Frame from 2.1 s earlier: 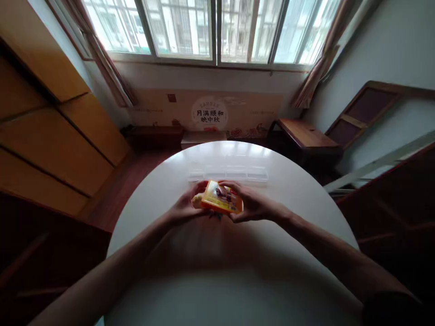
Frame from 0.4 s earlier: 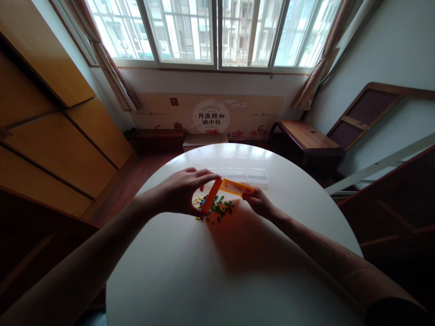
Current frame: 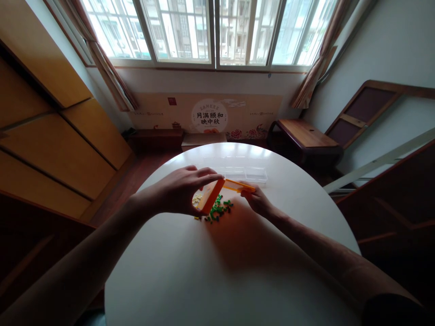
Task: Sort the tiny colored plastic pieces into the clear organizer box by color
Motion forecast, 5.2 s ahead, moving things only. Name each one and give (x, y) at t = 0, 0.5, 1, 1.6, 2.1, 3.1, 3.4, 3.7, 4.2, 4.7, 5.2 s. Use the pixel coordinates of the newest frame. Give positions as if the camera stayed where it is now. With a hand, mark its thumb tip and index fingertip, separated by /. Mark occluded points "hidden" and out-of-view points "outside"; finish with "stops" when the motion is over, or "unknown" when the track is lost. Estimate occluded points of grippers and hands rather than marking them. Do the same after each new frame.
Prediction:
orange hinged plastic box: (222, 190) (221, 191) (220, 180) (275, 177) (288, 174) (278, 174) stops
pile of tiny colored plastic pieces: (215, 208) (215, 208) (215, 208) (215, 208) (216, 205) (212, 205) (211, 206) (211, 206) (190, 209) (154, 221) (167, 220)
left hand: (207, 212)/(225, 179) (205, 213)/(225, 180) (202, 210)/(209, 168) (229, 217)/(231, 184) (217, 201)/(217, 192) (209, 200)/(208, 187) (206, 214)/(201, 190) (201, 223)/(196, 192) (167, 216)/(169, 195) (149, 209)/(157, 195) (151, 210)/(158, 196)
right hand: (242, 193)/(231, 187) (244, 193)/(230, 184) (247, 171)/(243, 172) (290, 178)/(289, 178) (297, 169)/(299, 171) (292, 165)/(291, 164) (254, 205)/(252, 188) (222, 223)/(226, 188) (174, 227)/(183, 196) (143, 232)/(146, 210) (194, 223)/(190, 198)

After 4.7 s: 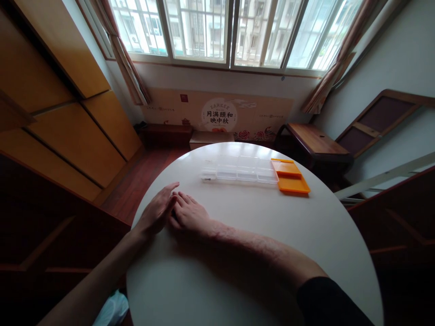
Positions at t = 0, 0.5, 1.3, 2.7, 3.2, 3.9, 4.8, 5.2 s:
pile of tiny colored plastic pieces: (174, 210) (185, 210) (185, 210) (185, 210) (186, 209) (209, 211) (249, 204) (245, 209)
left hand: (176, 197)/(180, 185) (178, 198)/(181, 186) (260, 221)/(256, 194) (258, 228)/(255, 195) (202, 213)/(201, 182) (224, 220)/(227, 194) (262, 215)/(263, 186) (241, 224)/(245, 196)
right hand: (167, 218)/(170, 199) (217, 214)/(213, 191) (274, 219)/(272, 193) (267, 217)/(267, 193) (268, 218)/(267, 194) (269, 217)/(270, 191) (268, 215)/(267, 192) (256, 218)/(250, 193)

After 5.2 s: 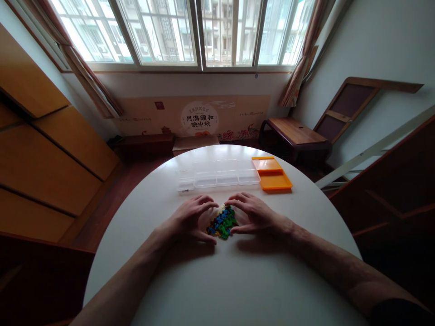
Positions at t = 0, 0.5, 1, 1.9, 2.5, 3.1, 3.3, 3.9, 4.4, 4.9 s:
pile of tiny colored plastic pieces: (222, 223) (227, 219) (229, 218) (232, 216) stops
tiny green plastic piece: hidden hidden hidden hidden (247, 188) (265, 177) stops
tiny green plastic piece: hidden hidden hidden hidden hidden hidden hidden (247, 211) (269, 176) (269, 178)
left hand: (215, 246)/(219, 209) (222, 227)/(220, 215) (219, 217)/(222, 214) stops
right hand: (231, 234)/(224, 205) (234, 226)/(230, 214) (236, 220)/(234, 215) (236, 217)/(234, 216) (251, 190)/(248, 189) (270, 177)/(266, 179) (256, 198)/(254, 199) (249, 213)/(248, 214) (269, 176)/(269, 177) (265, 181)/(261, 182)

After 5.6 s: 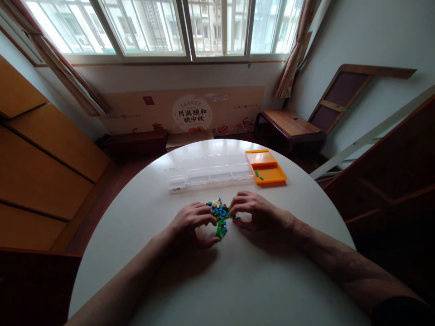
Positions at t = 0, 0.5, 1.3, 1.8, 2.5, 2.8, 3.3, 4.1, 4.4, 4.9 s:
tiny green plastic piece: hidden hidden (216, 220) (225, 215) (226, 216) (256, 172) (258, 175) hidden hidden hidden
left hand: (219, 237)/(215, 229) (217, 226)/(217, 228) (215, 221)/(215, 222) (222, 219)/(219, 218) (222, 220)/(221, 217) (215, 217)/(216, 216) (217, 223)/(219, 221) (216, 221)/(217, 222) (214, 217)/(214, 219) (217, 217)/(214, 214)
right hand: (236, 222)/(233, 221) (235, 220)/(234, 219) (235, 219)/(233, 219) (230, 220)/(228, 215) (231, 217)/(230, 216) (258, 173)/(259, 175) (258, 174)/(260, 176) (246, 186)/(246, 188) (241, 193)/(240, 196) (231, 212)/(228, 210)

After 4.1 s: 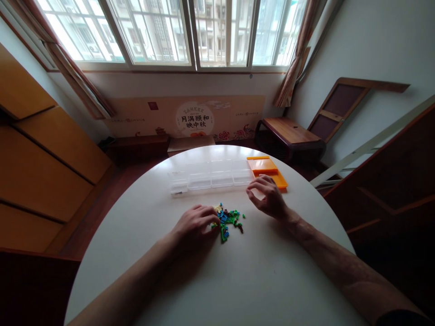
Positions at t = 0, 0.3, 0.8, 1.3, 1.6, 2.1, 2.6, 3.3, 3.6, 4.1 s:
tiny green plastic piece: hidden hidden (219, 218) (226, 221) (232, 211) (262, 180) (263, 183) (263, 183) (263, 183) hidden
tiny green plastic piece: hidden hidden hidden hidden hidden hidden hidden (226, 219) (226, 219) (248, 186)
left hand: (219, 226)/(219, 226) (217, 221)/(217, 223) (219, 221)/(217, 218) (223, 224)/(222, 223) (219, 221)/(220, 220) (211, 227)/(213, 226) (214, 223)/(213, 224) (224, 223)/(222, 220) (224, 222)/(223, 220) (213, 232)/(214, 230)
right hand: (248, 191)/(248, 193) (244, 198)/(242, 201) (234, 216)/(231, 215) (229, 224)/(227, 221) (235, 213)/(233, 213) (263, 179)/(266, 181) (258, 182)/(260, 185) (229, 226)/(228, 218) (229, 223)/(228, 218) (252, 187)/(252, 188)

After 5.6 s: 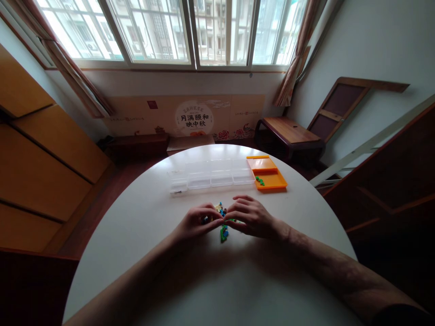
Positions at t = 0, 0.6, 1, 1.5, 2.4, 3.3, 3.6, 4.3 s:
tiny green plastic piece: (224, 219) (256, 181) (266, 177) (269, 179) (275, 184) (275, 184) hidden hidden
tiny green plastic piece: hidden hidden hidden hidden (218, 221) (225, 222) (242, 190) hidden
left hand: (223, 222)/(223, 222) (218, 230)/(221, 228) (224, 241)/(221, 230) (223, 239)/(221, 231) (219, 224)/(215, 221) (225, 227)/(222, 223) (220, 230)/(217, 224) (218, 225)/(218, 225)
right hand: (228, 223)/(225, 222) (257, 182)/(258, 184) (265, 177)/(266, 177) (263, 178)/(263, 179) (243, 201)/(241, 199) (230, 224)/(227, 224) (247, 193)/(246, 194) (250, 189)/(249, 191)

